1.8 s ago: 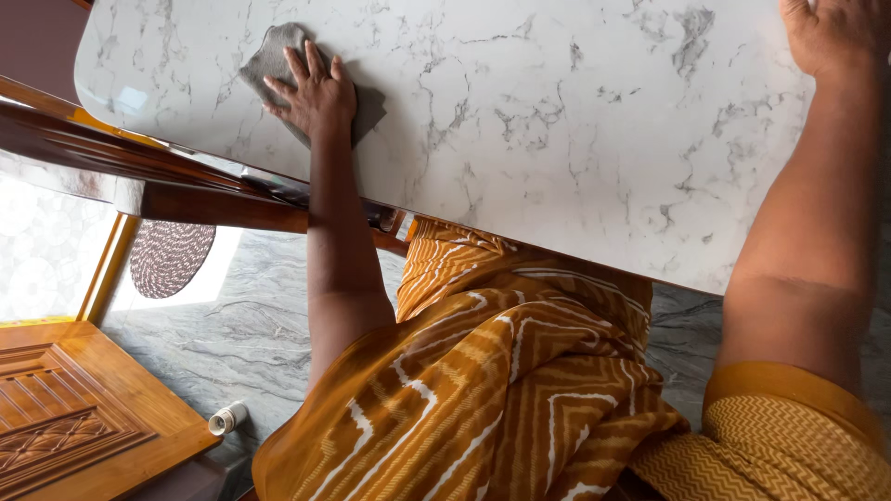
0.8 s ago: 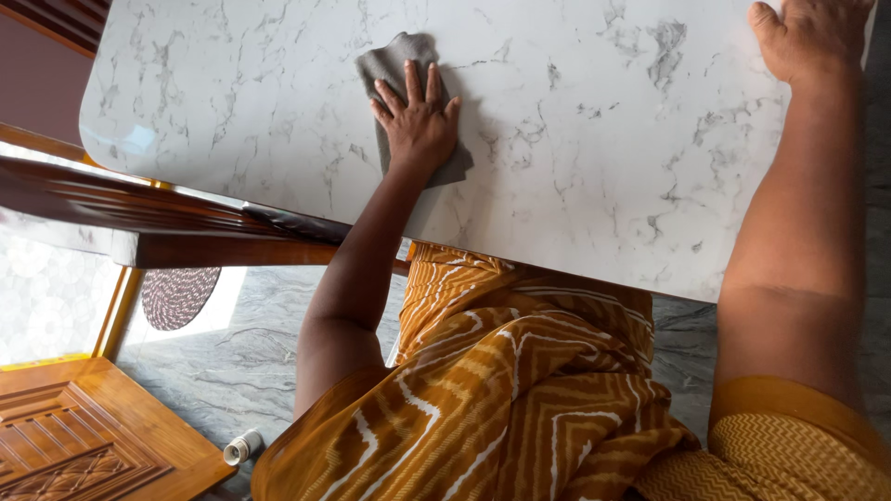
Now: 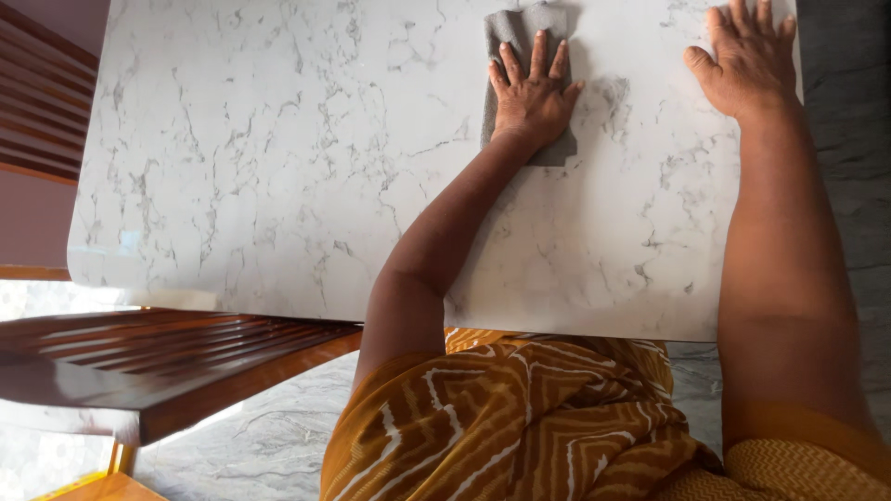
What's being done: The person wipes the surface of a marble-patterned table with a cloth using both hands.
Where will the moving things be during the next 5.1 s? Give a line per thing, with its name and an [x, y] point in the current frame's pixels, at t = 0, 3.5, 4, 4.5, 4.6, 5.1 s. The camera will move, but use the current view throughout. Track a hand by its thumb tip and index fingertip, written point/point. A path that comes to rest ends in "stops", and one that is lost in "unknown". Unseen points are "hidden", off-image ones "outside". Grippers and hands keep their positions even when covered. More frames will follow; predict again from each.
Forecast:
gray cleaning cloth: [529, 84] [449, 153] [333, 161] [258, 158] [261, 144] [331, 74]
left hand: [577, 83]/[562, 41] [491, 163]/[484, 123] [365, 141]/[343, 114] [279, 124]/[252, 112] [279, 108]/[254, 98] [348, 37]/[326, 23]
right hand: [685, 48]/[710, 2] [754, 4]/outside [739, 3]/outside [711, 11]/outside [696, 18]/outside [668, 25]/outside

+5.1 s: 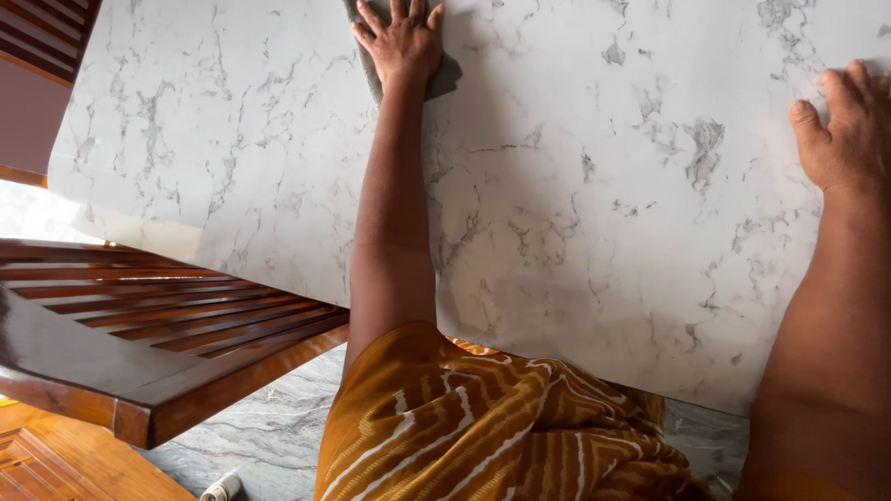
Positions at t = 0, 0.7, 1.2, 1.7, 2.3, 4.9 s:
gray cleaning cloth: [404, 45] [568, 47] [658, 94] [680, 159] [710, 139] hidden
left hand: [437, 10]/outside [622, 20]/outside [725, 92]/[710, 42] [719, 142]/[700, 97] [514, 120]/[494, 85] [484, 70]/[464, 28]
right hand: [795, 107]/[826, 85] [784, 110]/[816, 92] [792, 114]/[816, 96] [775, 111]/[805, 75] [661, 127]/[712, 76] unknown

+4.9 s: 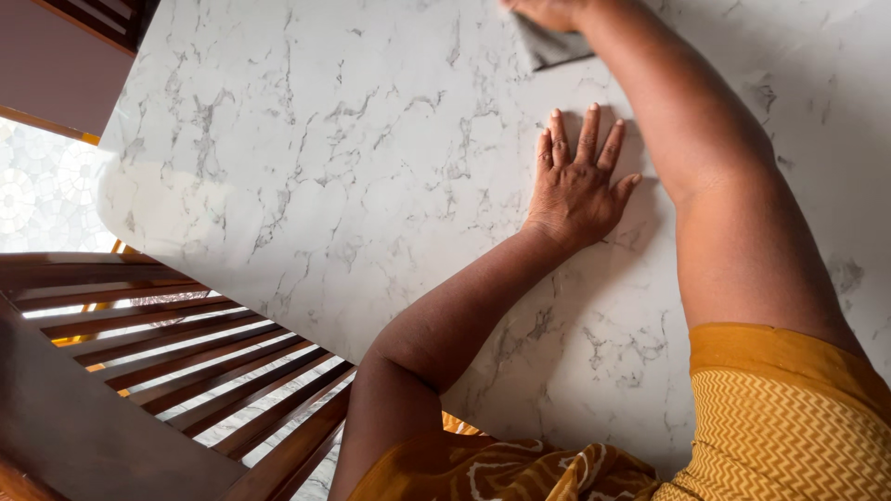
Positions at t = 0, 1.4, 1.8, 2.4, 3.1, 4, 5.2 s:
gray cleaning cloth: hidden hidden hidden [748, 271] [679, 254] [854, 346] [687, 304]
left hand: [634, 175]/[615, 122] [651, 178]/[631, 128] [651, 179]/[634, 131] [651, 182]/[632, 138] [645, 168]/[618, 131] [643, 171]/[617, 131] [668, 172]/[639, 139]

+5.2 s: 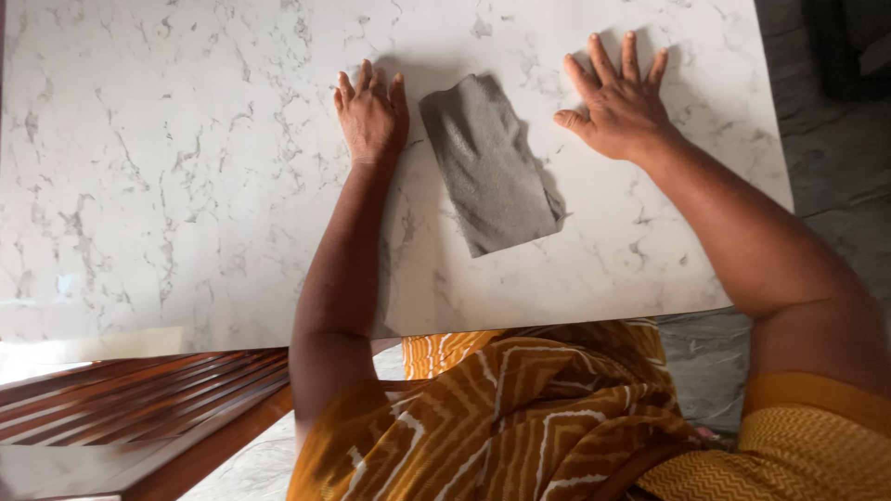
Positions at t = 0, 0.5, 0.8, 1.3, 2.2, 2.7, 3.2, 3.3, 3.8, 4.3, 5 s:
gray cleaning cloth: [490, 164] [487, 149] [526, 75] [636, 23] [651, 191] [592, 189] [466, 138] [459, 129] [409, 70] [403, 13] outside
left hand: [400, 78]/[376, 67] [508, 139]/[466, 98] [557, 70]/[515, 21] [673, 28]/outside [699, 189]/[712, 146] [622, 219]/[639, 166] [506, 147]/[491, 98] [495, 136]/[476, 90] [445, 67]/[419, 26] outside outside
right hand: [557, 115]/[569, 57] [587, 92]/[594, 42] [623, 55]/[644, 6] [625, 41]/outside [651, 19]/outside [637, 43]/[656, 18] [635, 50]/[659, 13] [633, 53]/[660, 10] [630, 55]/[666, 0] [620, 55]/[663, 1] [620, 24]/outside

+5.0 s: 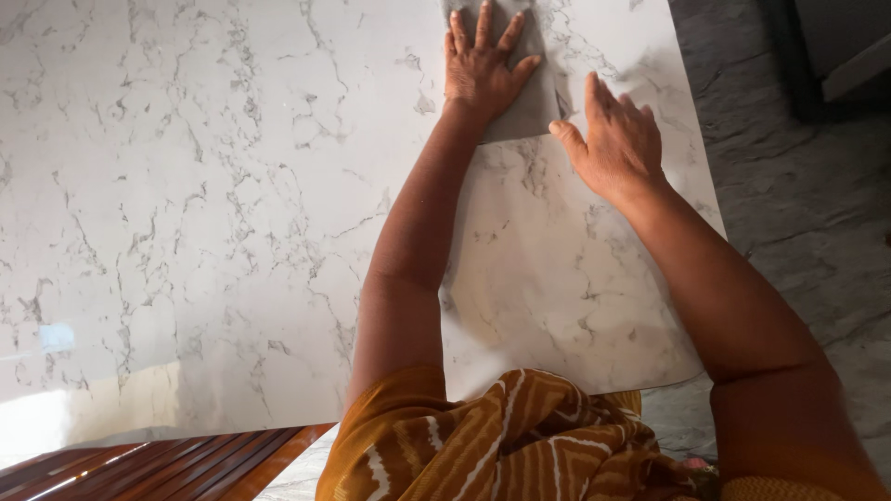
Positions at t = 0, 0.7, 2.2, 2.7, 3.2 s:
gray cleaning cloth: [501, 70] [575, 116] hidden hidden [238, 306]
left hand: [537, 60]/[518, 14] [602, 130]/[589, 68] [422, 189]/[391, 147] [415, 189]/[387, 149] [414, 184]/[386, 142]
right hand: [555, 129]/[596, 78] [549, 117]/[560, 67] unknown

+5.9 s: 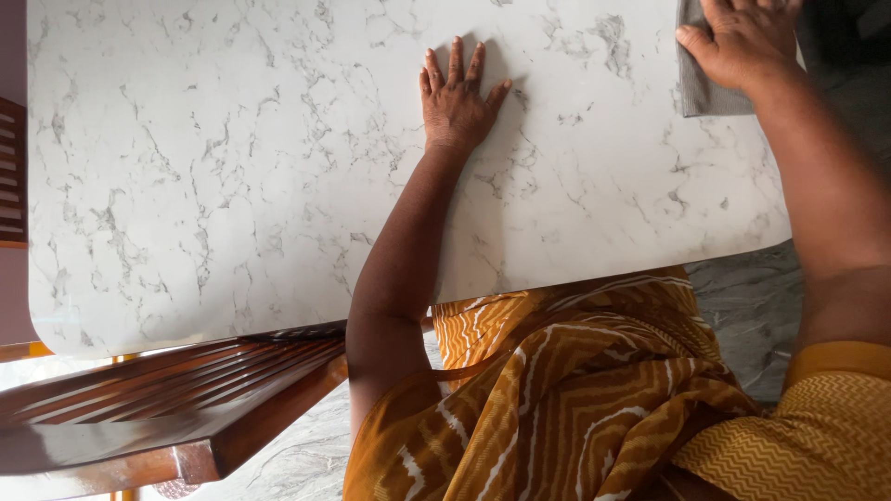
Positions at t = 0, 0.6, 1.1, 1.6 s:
gray cleaning cloth: [724, 53] [651, 133] [530, 191] [588, 169]
right hand: [680, 40]/outside [611, 145]/[617, 89] [485, 224]/[487, 160] [549, 204]/[545, 140]

